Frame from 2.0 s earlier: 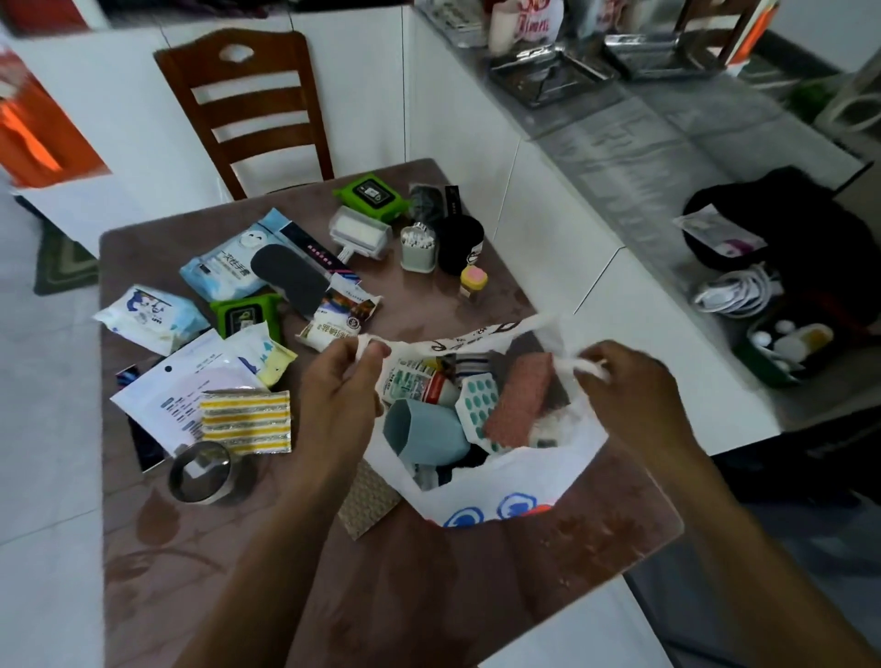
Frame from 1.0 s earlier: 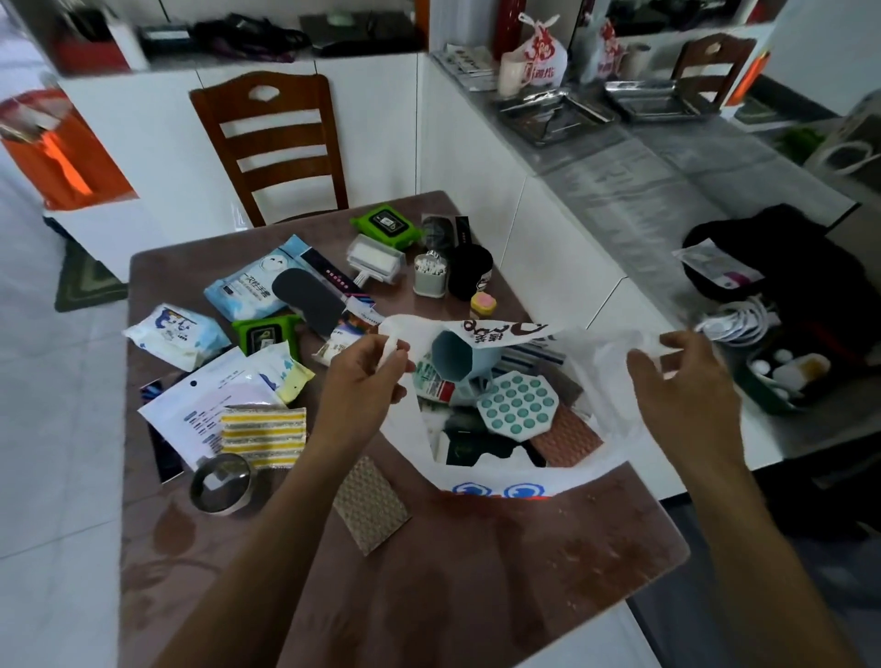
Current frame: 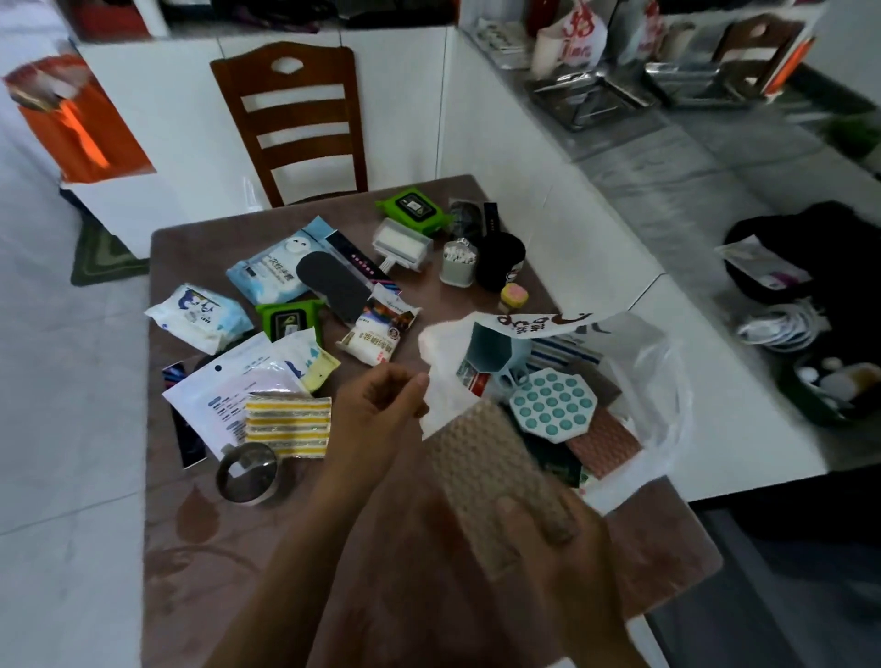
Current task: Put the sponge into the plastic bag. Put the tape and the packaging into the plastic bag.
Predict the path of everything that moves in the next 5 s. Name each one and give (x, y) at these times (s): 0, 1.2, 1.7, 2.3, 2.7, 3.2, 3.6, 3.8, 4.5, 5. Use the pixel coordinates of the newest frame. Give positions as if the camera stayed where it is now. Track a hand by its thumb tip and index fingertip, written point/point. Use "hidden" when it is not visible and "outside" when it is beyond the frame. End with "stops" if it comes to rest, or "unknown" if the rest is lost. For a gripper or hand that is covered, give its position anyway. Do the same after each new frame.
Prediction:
white plastic shopping bag: (564, 406) (564, 406) (564, 406) (564, 406) (564, 406) (564, 406) (564, 406) (554, 402) (583, 398) (571, 395)
brown woven sponge: (496, 485) (496, 389) stops
smoky translucent round container: (252, 474) hidden (201, 469) (296, 408) (432, 382) (631, 407) (620, 403) stops
yellow striped sponge with white packet: (268, 413) (268, 413) (261, 418) (507, 457) (634, 397) (681, 379) (669, 377) (616, 389) (600, 378) (586, 369)
left hand: (422, 377)/(429, 383) (311, 439)/(273, 408) (268, 482)/(227, 436) (329, 424)/(284, 368) (409, 419)/(359, 346) (602, 454)/(569, 382) (538, 415)/(505, 368) (503, 400)/(479, 338) (458, 323)/(473, 305) (442, 323)/(452, 309)
right hand: (489, 499)/(491, 481) (365, 451)/(354, 442) (300, 431)/(310, 419) (572, 460)/(568, 434) (672, 411)/(683, 399) (720, 393)/(742, 371) (710, 386)/(731, 362) (649, 378)/(650, 354) (638, 358)/(629, 321) (650, 367)/(674, 300)

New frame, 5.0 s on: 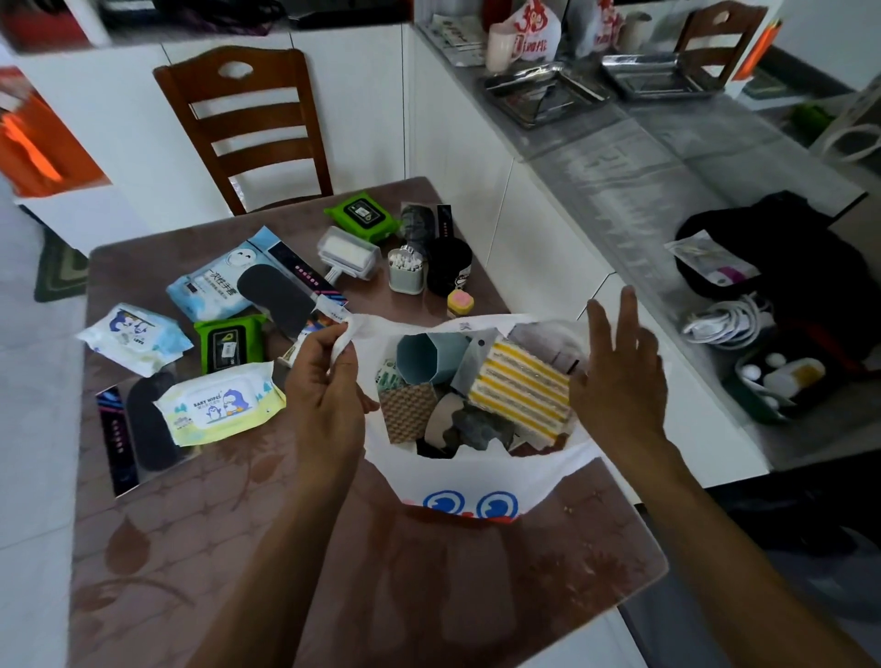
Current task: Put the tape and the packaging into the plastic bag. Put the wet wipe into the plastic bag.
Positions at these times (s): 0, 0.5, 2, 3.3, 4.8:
white plastic shopping bag: (475, 417) (471, 400) (366, 409) (471, 419) (404, 403)
yellow and white wet wipes pack: (220, 404) (220, 404) (208, 395) (452, 388) (313, 476)
left hand: (341, 348)/(351, 332) (330, 320)/(354, 306) (228, 412)/(191, 399) (340, 404)/(338, 380) (227, 350)/(247, 355)
right hand: (576, 377)/(596, 309) (598, 299)/(606, 322) (329, 451)/(328, 421) (435, 417)/(449, 372) (550, 321)/(531, 300)

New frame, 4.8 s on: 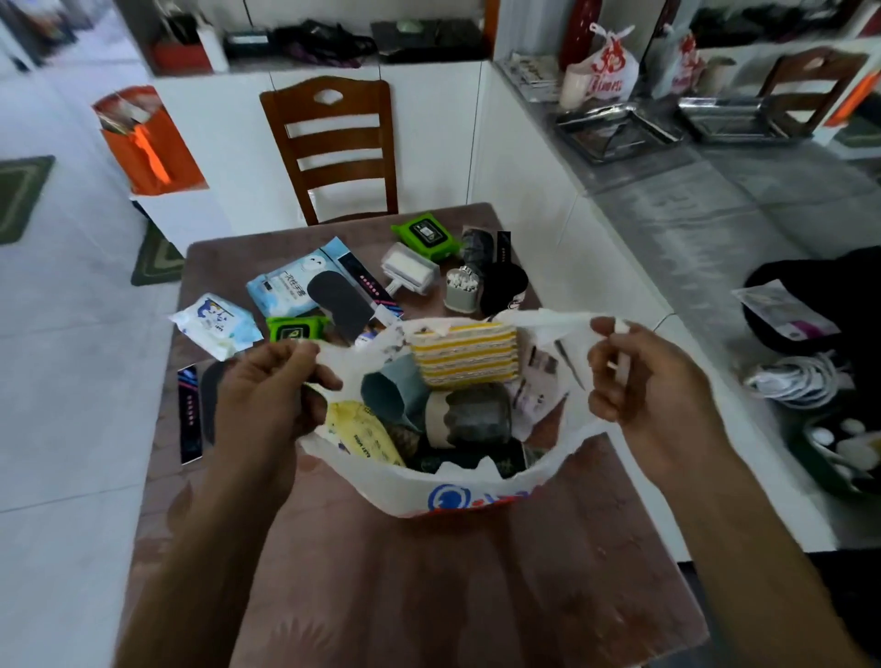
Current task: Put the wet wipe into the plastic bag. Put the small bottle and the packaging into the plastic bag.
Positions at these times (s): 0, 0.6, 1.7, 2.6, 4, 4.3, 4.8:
white plastic shopping bag: (452, 413) (449, 470) (448, 472) (448, 472) (448, 472) (440, 470) (436, 460)
white and brown printed packet: (379, 325) (379, 325) (379, 325) (376, 354) (372, 396) stops
small clear bottle with yellow cap: (508, 328) (508, 328) hidden (518, 314) (391, 406) (359, 426) hidden
left hand: (309, 342)/(325, 349) (327, 414)/(332, 431) (331, 332)/(327, 320) (390, 365)/(352, 331) (338, 437)/(324, 379) (303, 410)/(301, 406) (300, 387)/(292, 367)
right hand: (606, 351)/(589, 328) (533, 345)/(572, 333) (410, 298)/(413, 274) (511, 315)/(520, 299) (384, 422)/(387, 391) (377, 429)/(377, 396) (523, 352)/(510, 380)

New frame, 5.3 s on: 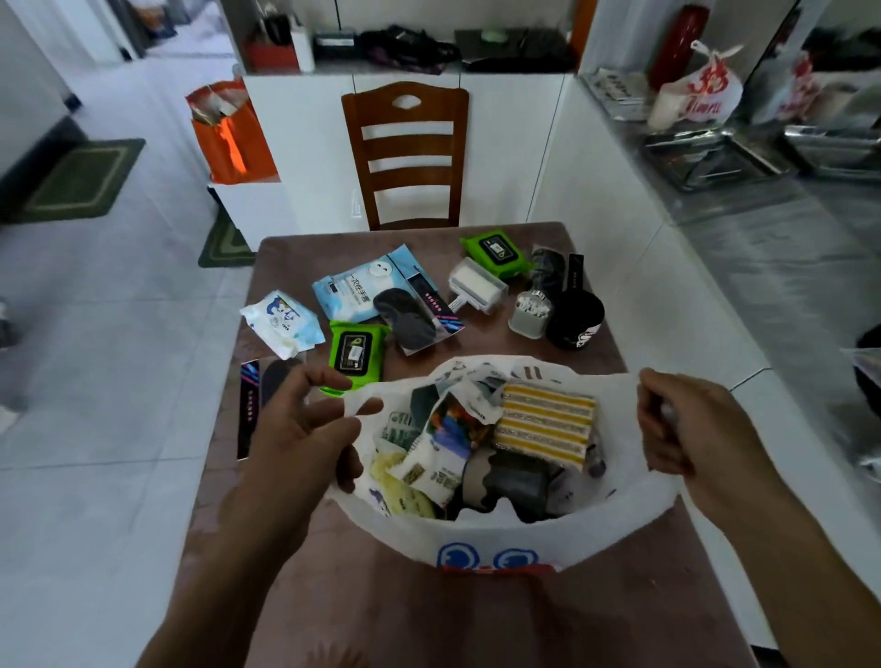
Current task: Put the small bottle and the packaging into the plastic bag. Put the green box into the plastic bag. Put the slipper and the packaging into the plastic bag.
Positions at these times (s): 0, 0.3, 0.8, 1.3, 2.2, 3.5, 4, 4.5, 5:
white plastic shopping bag: (496, 466) (497, 455) (497, 455) (497, 455) (501, 458) (425, 370) stops
green wipes pack with black lid: (354, 357) (354, 357) (354, 355) (346, 294) (467, 469) (470, 552) stops
packaged black eye mask: (264, 399) (264, 399) (264, 399) (264, 399) (264, 399) (273, 397) (332, 354) (372, 316) (387, 294)
left hand: (358, 418)/(354, 387) (317, 341)/(322, 362) (372, 377)/(350, 368) (333, 311)/(338, 311) (424, 563)/(438, 519) (296, 407)/(263, 410) (351, 369)/(336, 371) (382, 331)/(368, 330) (390, 305)/(379, 288)
right hand: (635, 366)/(644, 421) (555, 296)/(589, 320) (523, 351)/(527, 348) (486, 328)/(485, 322) (471, 503)/(472, 438) (396, 315)/(395, 316) (431, 315)/(446, 316) (426, 331)/(430, 337) (394, 293)/(405, 305)

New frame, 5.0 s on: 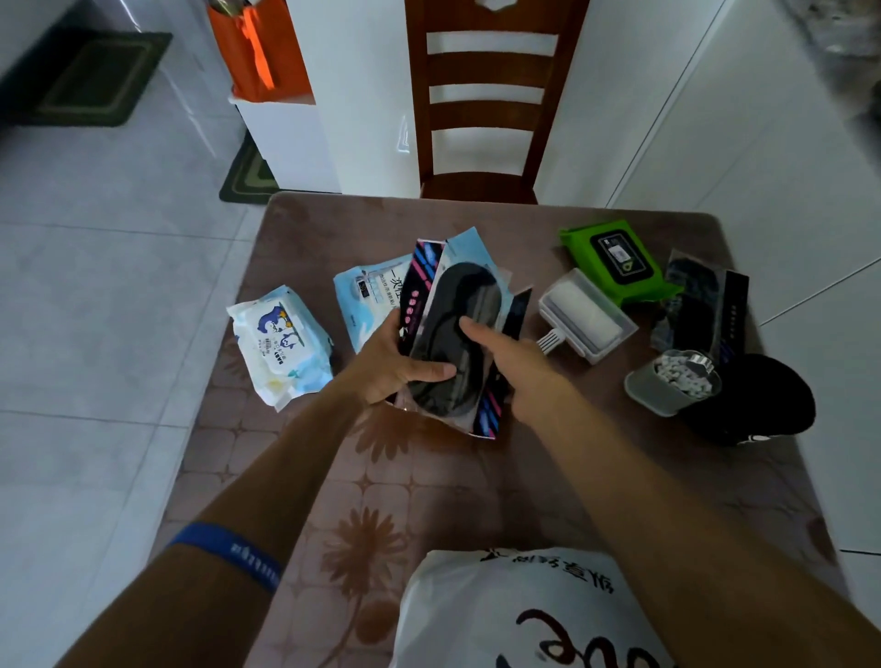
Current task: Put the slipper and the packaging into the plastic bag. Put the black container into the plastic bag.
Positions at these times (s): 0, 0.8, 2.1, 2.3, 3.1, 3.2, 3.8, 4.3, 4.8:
white plastic shopping bag: (523, 614) (523, 614) (523, 614) outside outside outside outside outside outside
packaged black eye mask: (447, 331) (532, 325) hidden hidden outside outside outside stops
packaged black eye mask: (496, 379) (605, 346) hidden hidden outside outside outside stops
light blue disposable gloves pack: (392, 289) (411, 295) outside outside outside outside outside stops
left hand: (454, 363)/(436, 315) (394, 336)/(361, 305) unknown
right hand: (459, 331)/(472, 342) (554, 310)/(552, 310) unknown

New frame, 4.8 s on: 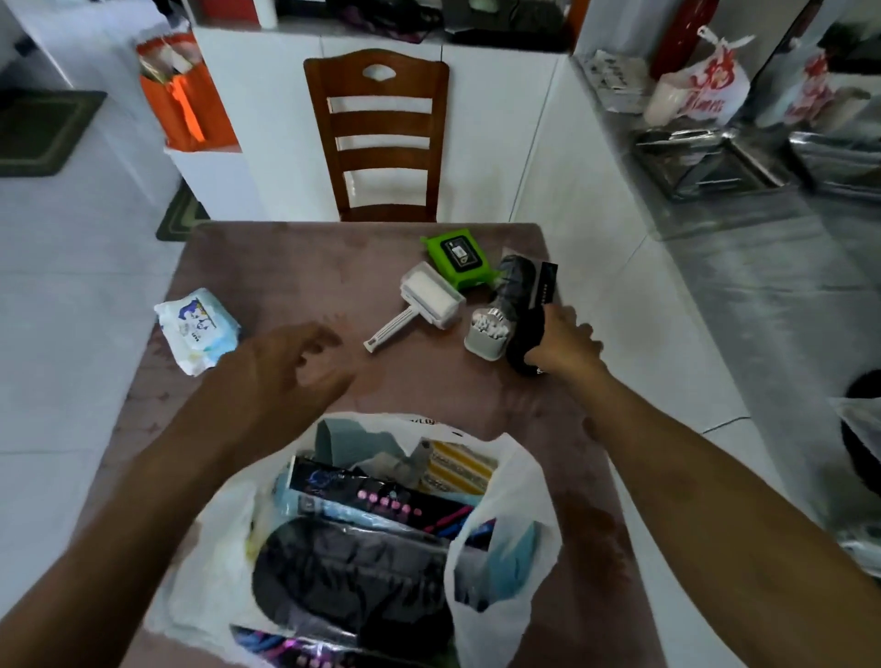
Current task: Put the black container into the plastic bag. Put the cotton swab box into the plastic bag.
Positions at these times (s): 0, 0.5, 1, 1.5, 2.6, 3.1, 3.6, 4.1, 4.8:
white plastic shopping bag: (365, 551) (365, 551) (376, 578) (380, 576) (383, 535) (402, 550) (367, 594) (373, 586) (341, 595)
black round container: (534, 344) (518, 363) (279, 479) (282, 452) (287, 470) stops
cotton swab box: (489, 332) (489, 332) (489, 332) (489, 332) (476, 337) (456, 338) (210, 530) (188, 582) (147, 642)
left hand: (348, 368)/(339, 350) (220, 502)/(165, 476) (121, 523)/(120, 468) (114, 532)/(139, 467) (211, 456)/(211, 439) (194, 479)/(201, 468) (141, 555)/(109, 530) (117, 594)/(70, 577) (113, 568)/(107, 541)
right hand: (526, 360)/(545, 309) (504, 362)/(538, 337) (255, 554)/(263, 464) (271, 497)/(267, 440) (460, 345)/(484, 326) (462, 340)/(454, 330) (247, 524)/(275, 457) (205, 577)/(247, 521) (382, 562)/(414, 456)

